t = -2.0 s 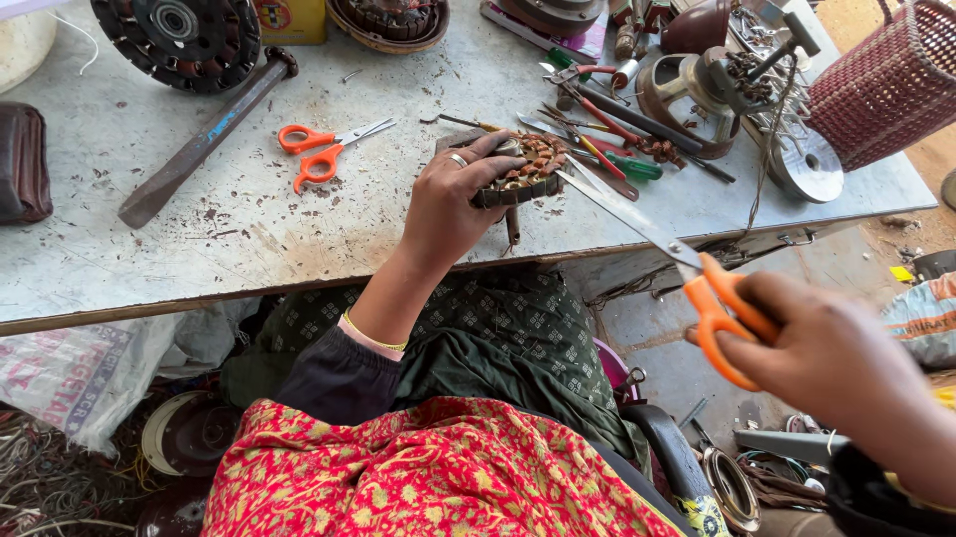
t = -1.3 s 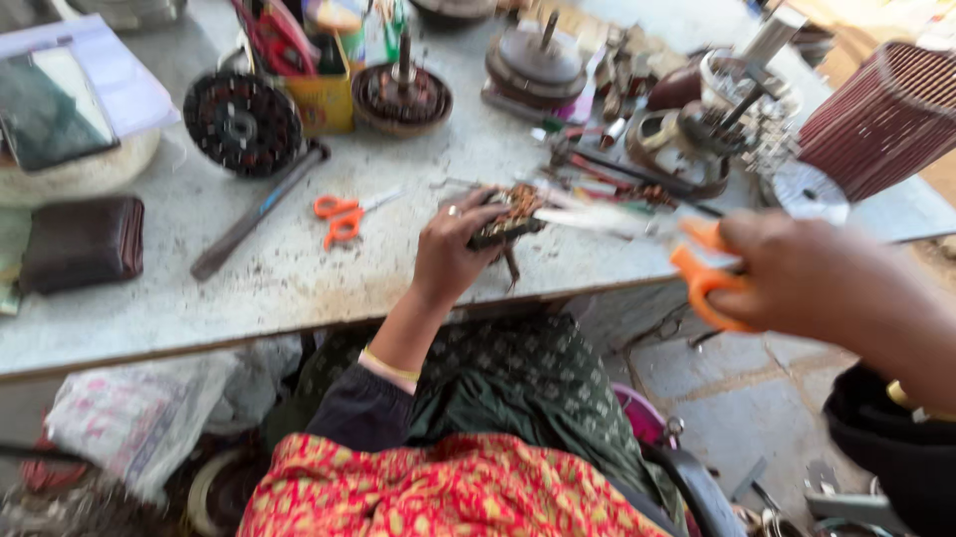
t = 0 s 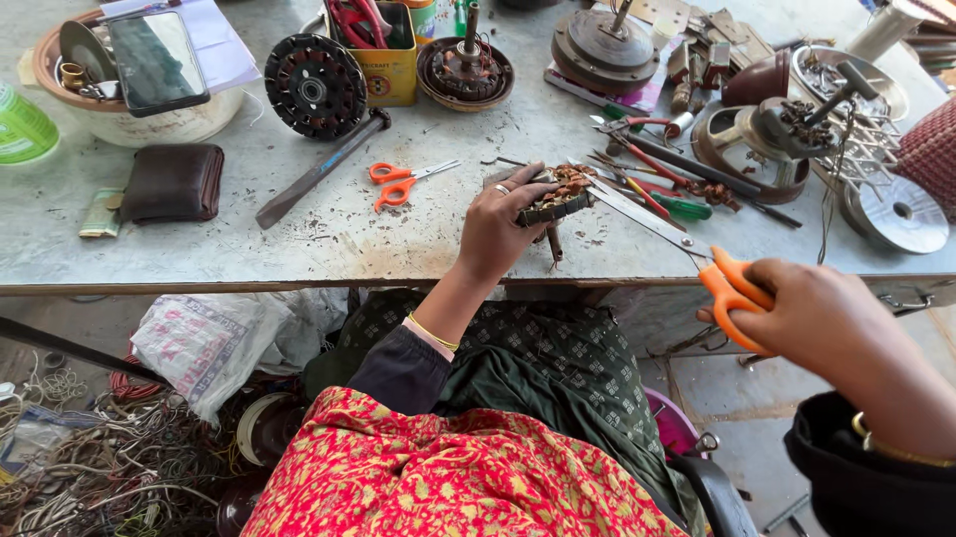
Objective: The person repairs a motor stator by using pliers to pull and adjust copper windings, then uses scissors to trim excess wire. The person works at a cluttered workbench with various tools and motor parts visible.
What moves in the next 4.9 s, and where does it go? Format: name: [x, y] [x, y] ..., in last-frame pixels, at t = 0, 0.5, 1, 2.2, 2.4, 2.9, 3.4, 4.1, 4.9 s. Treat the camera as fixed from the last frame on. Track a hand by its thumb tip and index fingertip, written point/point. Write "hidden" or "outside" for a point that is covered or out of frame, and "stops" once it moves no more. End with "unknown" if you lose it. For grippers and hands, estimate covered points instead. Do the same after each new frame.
large orange-handled scissors: [695, 248] [688, 224] [690, 214] [680, 230] [677, 237] [668, 250] [665, 263] [641, 275] [678, 228]
right hand: [714, 296]/[745, 291] [722, 284]/[755, 271] [752, 262]/[762, 262] [709, 293]/[736, 221] [699, 298]/[718, 222] [681, 300]/[691, 248] [671, 324]/[674, 269] [640, 320]/[634, 290] [657, 268]/[660, 241]

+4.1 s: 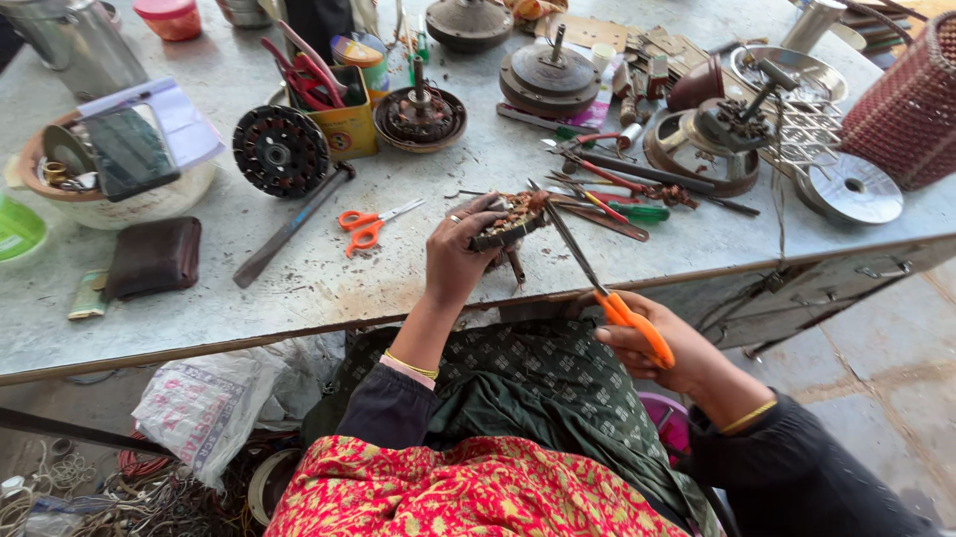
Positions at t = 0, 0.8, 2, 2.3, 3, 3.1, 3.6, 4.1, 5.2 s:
large orange-handled scissors: [597, 288] [629, 239] [716, 211] [719, 227] [662, 306] [661, 307] [657, 311] [653, 310] [601, 307]
right hand: [600, 332]/[595, 303] [614, 279]/[616, 253] [704, 265]/[752, 218] [701, 282]/[749, 233] [673, 356]/[674, 308] [669, 358]/[675, 311] [671, 361]/[674, 313] [663, 362]/[670, 312] [620, 359]/[625, 287]

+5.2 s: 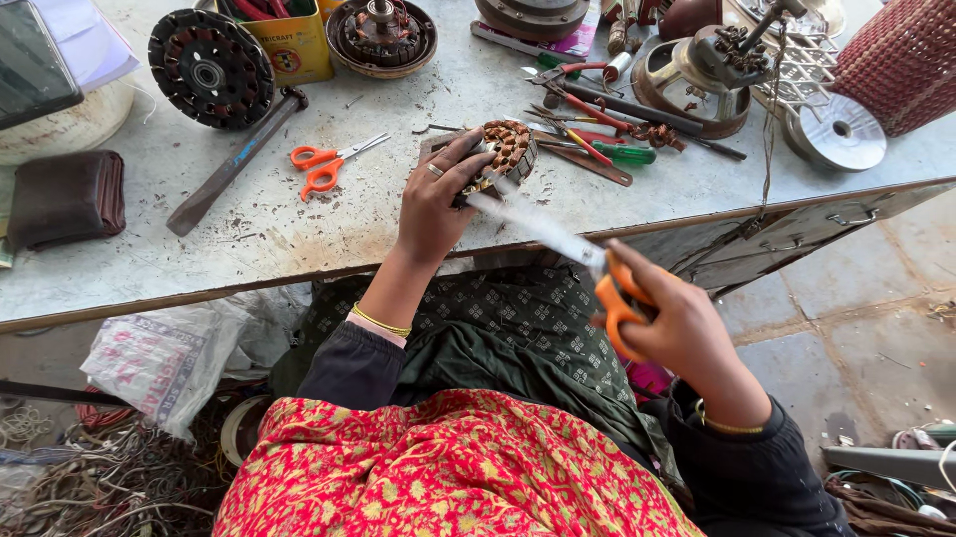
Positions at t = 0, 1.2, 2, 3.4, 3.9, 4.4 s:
large orange-handled scissors: [593, 260] [644, 214] [669, 142] [621, 179] [628, 182] [653, 161]
right hand: [611, 316]/[620, 238] [673, 283]/[674, 196] [703, 218]/[710, 127] [674, 243]/[668, 154] [677, 246]/[666, 160] [703, 232]/[714, 167]

